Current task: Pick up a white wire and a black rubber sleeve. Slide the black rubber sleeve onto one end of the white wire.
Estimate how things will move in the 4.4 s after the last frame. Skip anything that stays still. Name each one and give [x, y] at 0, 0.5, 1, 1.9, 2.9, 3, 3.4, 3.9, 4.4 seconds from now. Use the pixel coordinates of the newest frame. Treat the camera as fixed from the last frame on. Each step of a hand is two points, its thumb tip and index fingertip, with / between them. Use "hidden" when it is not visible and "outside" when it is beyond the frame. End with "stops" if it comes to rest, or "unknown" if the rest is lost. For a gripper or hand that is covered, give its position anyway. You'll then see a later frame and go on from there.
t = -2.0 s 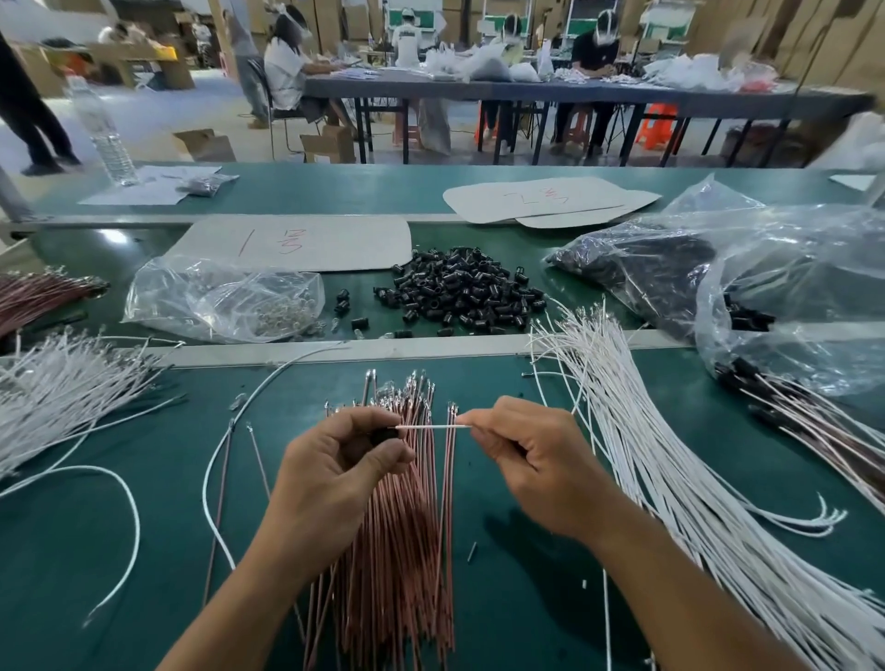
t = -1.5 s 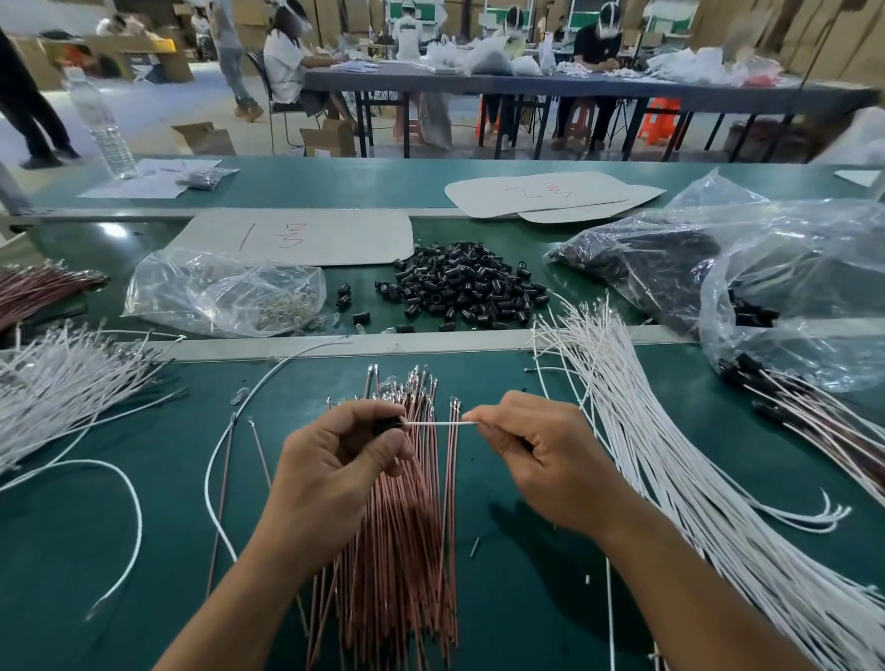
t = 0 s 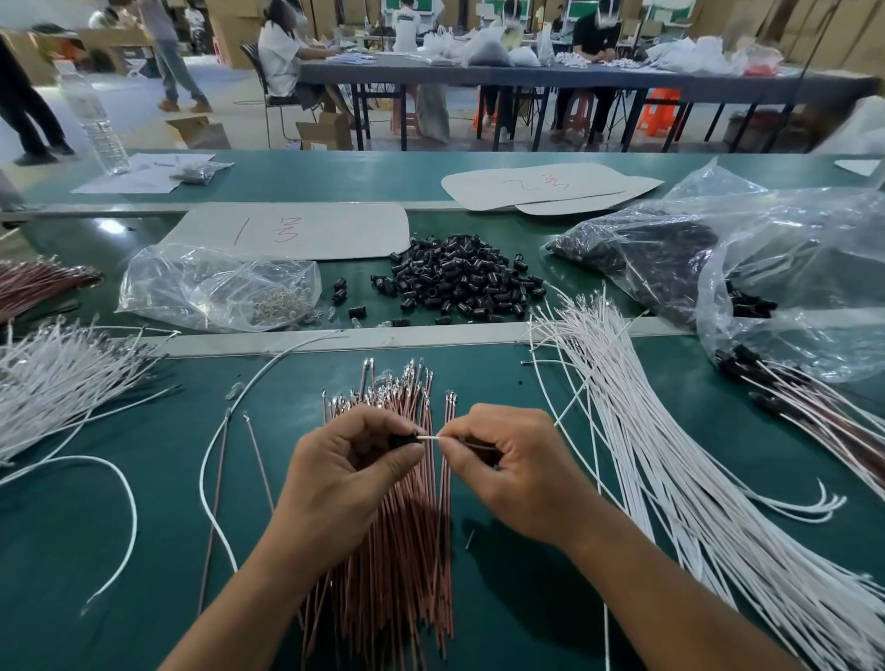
white wire: [430, 437] [438, 440] [393, 456] [303, 489] [286, 485] [297, 479] [299, 479] [300, 487] [296, 488]
black rubber sleeve: [402, 440] [419, 440] [427, 440] [432, 434] [400, 430] [410, 430] [419, 437] [428, 442] [436, 442]
reddish-brown wire: hidden hidden hidden hidden [447, 423] [449, 428] [446, 436] [453, 441] [455, 439]
left hand: [419, 458]/[416, 436] [420, 455]/[406, 401] [423, 452]/[423, 434] [439, 438]/[444, 404] [399, 441]/[413, 418] [410, 443]/[425, 419] [415, 444]/[433, 423] [422, 451]/[441, 427] [417, 453]/[421, 407]
right hand: [442, 436]/[439, 445] [439, 432]/[433, 440] [432, 442]/[429, 432] [438, 429]/[433, 411] [468, 414]/[468, 416] [469, 417]/[469, 419] [463, 425]/[462, 427] [443, 440]/[450, 409] [445, 439]/[447, 427]

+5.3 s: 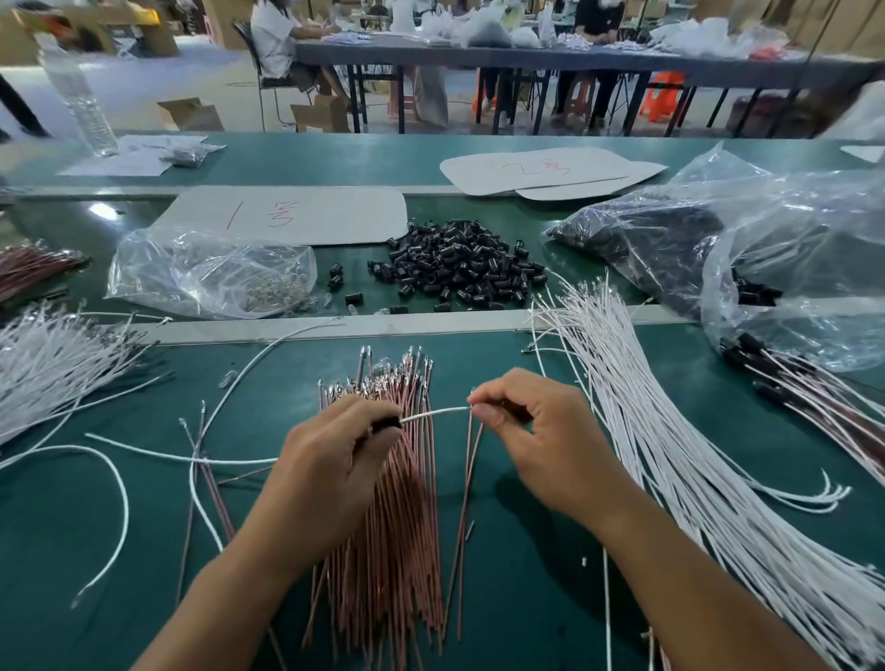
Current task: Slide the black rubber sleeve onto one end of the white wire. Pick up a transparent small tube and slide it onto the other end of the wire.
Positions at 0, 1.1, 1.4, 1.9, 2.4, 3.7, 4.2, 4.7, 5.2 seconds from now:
white wire: [274, 461] [245, 481] [233, 486] [215, 482] [210, 489] [232, 489] [230, 488] [231, 487] [238, 484]
black rubber sleeve: [386, 423] [394, 452] [402, 451] [388, 445] [376, 441] [389, 453] [388, 453] [391, 457] [386, 448]
reddish-brown wire: [256, 473] [281, 490] [284, 499] [276, 496] [274, 500] [290, 499] stops
small transparent tube: hidden hidden hidden hidden [424, 397] [430, 433] [429, 435] [431, 434] [426, 420]
left hand: [397, 428]/[406, 411] [421, 439]/[427, 439] [426, 439]/[427, 447] [414, 428]/[415, 431] [405, 423]/[408, 434] [422, 437]/[433, 430] [423, 436]/[434, 424] [425, 439]/[436, 424] [427, 431]/[434, 424]
right hand: [478, 406]/[470, 398] [446, 422]/[461, 445] [378, 306]/[381, 318] [360, 302]/[358, 306] [431, 393]/[418, 391] [440, 424]/[427, 426] [438, 426]/[424, 425] [440, 425]/[429, 427] [430, 423]/[420, 404]

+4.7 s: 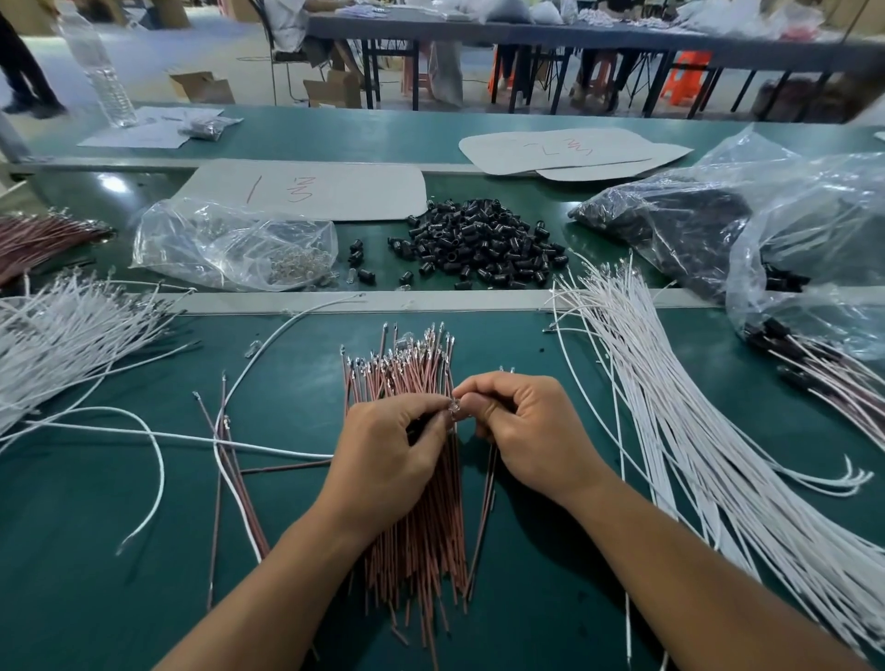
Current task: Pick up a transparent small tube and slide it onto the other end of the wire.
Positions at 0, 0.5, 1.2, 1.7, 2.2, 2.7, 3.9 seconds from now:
white wire: [263, 450] [267, 448] [283, 473] [281, 481] [275, 484] [269, 495] [216, 477]
reddish-brown wire: [318, 465] [320, 461] [292, 492] [290, 494] [289, 494] [412, 454] [447, 418]
small transparent tube: [455, 407] [451, 393] [451, 371] [443, 362] [444, 365] [448, 377] [465, 406]
left hand: [449, 412]/[460, 397] [453, 403]/[460, 396] [457, 386]/[454, 382] [438, 379]/[443, 372] [442, 383]/[444, 377] [446, 393]/[452, 391] [422, 436]/[432, 438]
right hand: [463, 398]/[454, 400] [455, 396]/[446, 377] [459, 385]/[448, 376] [450, 391]/[449, 369] [446, 391]/[442, 373] [445, 398]/[442, 375] [474, 409]/[470, 405]

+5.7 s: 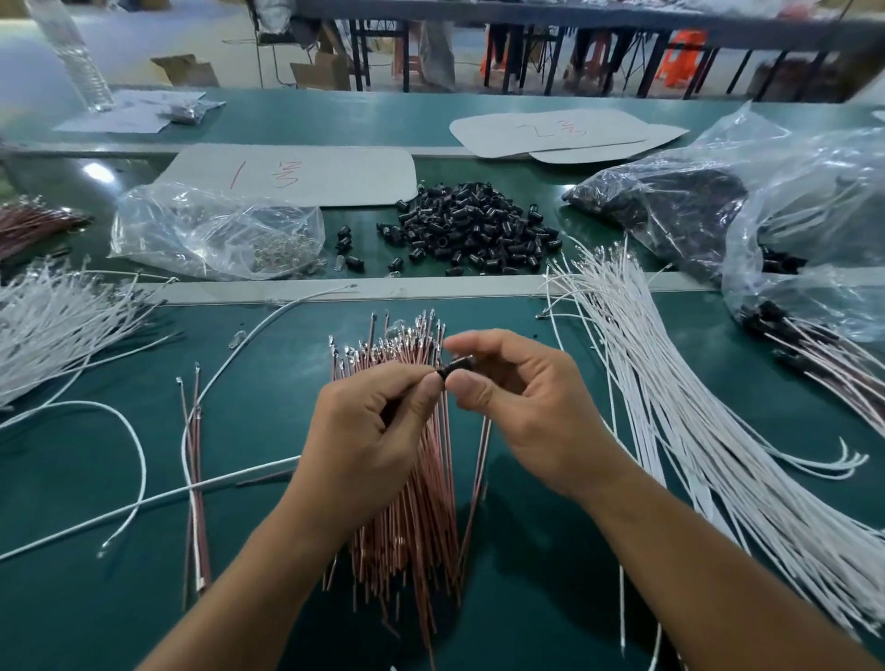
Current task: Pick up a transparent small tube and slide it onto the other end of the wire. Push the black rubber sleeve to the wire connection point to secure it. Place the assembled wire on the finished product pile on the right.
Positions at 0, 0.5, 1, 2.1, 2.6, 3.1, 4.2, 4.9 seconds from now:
white wire: [235, 475] [593, 285] [875, 385] hidden hidden hidden hidden hidden
black rubber sleeve: [454, 367] [623, 339] [774, 315] hidden hidden hidden hidden hidden
black rubber sleeve: hidden hidden hidden hidden hidden hidden [379, 377] [396, 370]
white wire: hidden hidden hidden hidden hidden [562, 489] [602, 386] [602, 371]
left hand: [438, 380]/[449, 390] [400, 369]/[401, 388] [393, 379]/[381, 395] [397, 380]/[391, 387] [394, 372]/[408, 377] [373, 367]/[412, 363] [420, 393]/[423, 373] [400, 386]/[414, 365]

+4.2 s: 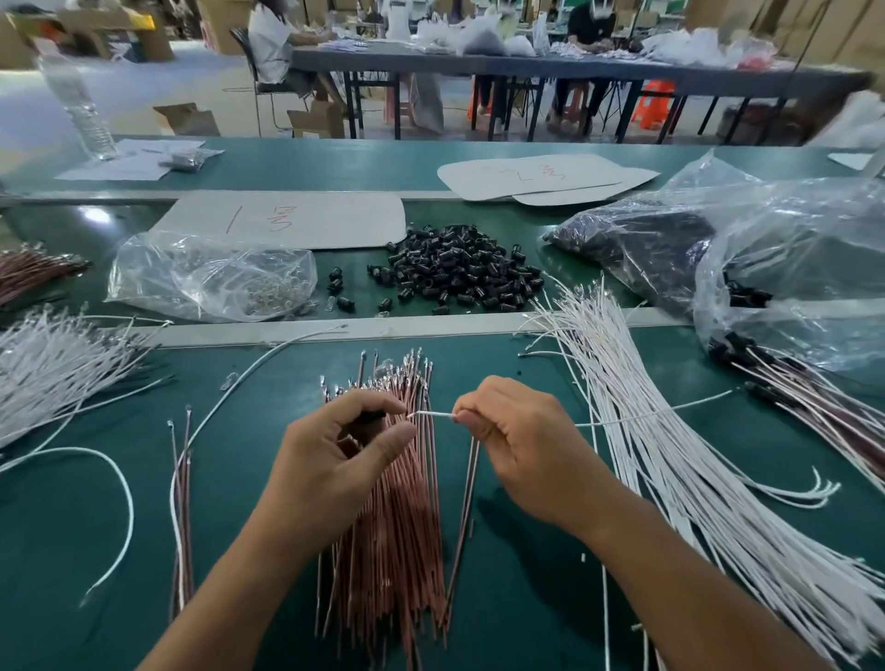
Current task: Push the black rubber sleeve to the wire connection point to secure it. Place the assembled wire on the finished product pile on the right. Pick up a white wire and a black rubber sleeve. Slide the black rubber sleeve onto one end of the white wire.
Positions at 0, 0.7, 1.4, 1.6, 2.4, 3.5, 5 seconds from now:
black rubber sleeve: [371, 419] [387, 412] [410, 429] [410, 424] [411, 429] [416, 435] [419, 440]
white wire: [584, 425] [583, 411] [575, 426] [578, 422] [574, 438] [563, 441] [563, 442]
left hand: [410, 435]/[413, 415] [391, 427]/[405, 406] [420, 442]/[423, 425] [419, 434]/[409, 419] [421, 448]/[417, 422] [427, 451]/[421, 427] [427, 456]/[414, 426]
right hand: [461, 405]/[458, 418] [465, 402]/[464, 406] [451, 414]/[452, 421] [456, 408]/[459, 413] [448, 423]/[450, 441] [441, 423]/[439, 441] [441, 438]/[431, 421]

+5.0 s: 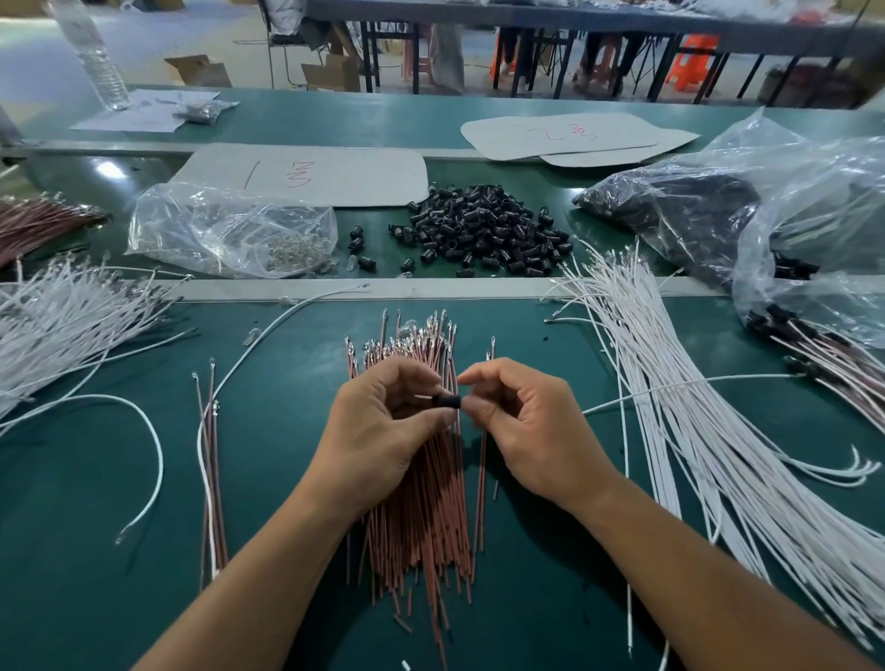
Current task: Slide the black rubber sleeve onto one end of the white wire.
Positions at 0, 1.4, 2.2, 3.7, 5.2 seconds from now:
black rubber sleeve: [445, 401] [503, 358] [411, 369] [401, 349] [441, 388]
white wire: [595, 408] [401, 369] [291, 452] [285, 433] [304, 435]
reddish-brown wire: [483, 463] [483, 463] [501, 446] [505, 463] [477, 388]
left hand: [453, 417]/[440, 387] [384, 346]/[349, 289] [414, 373]/[424, 365] [403, 361]/[411, 347] [443, 397]/[448, 378]
right hand: [467, 400]/[458, 382] [509, 359]/[501, 351] [470, 491]/[473, 500] [472, 540]/[453, 515] [498, 383]/[486, 380]

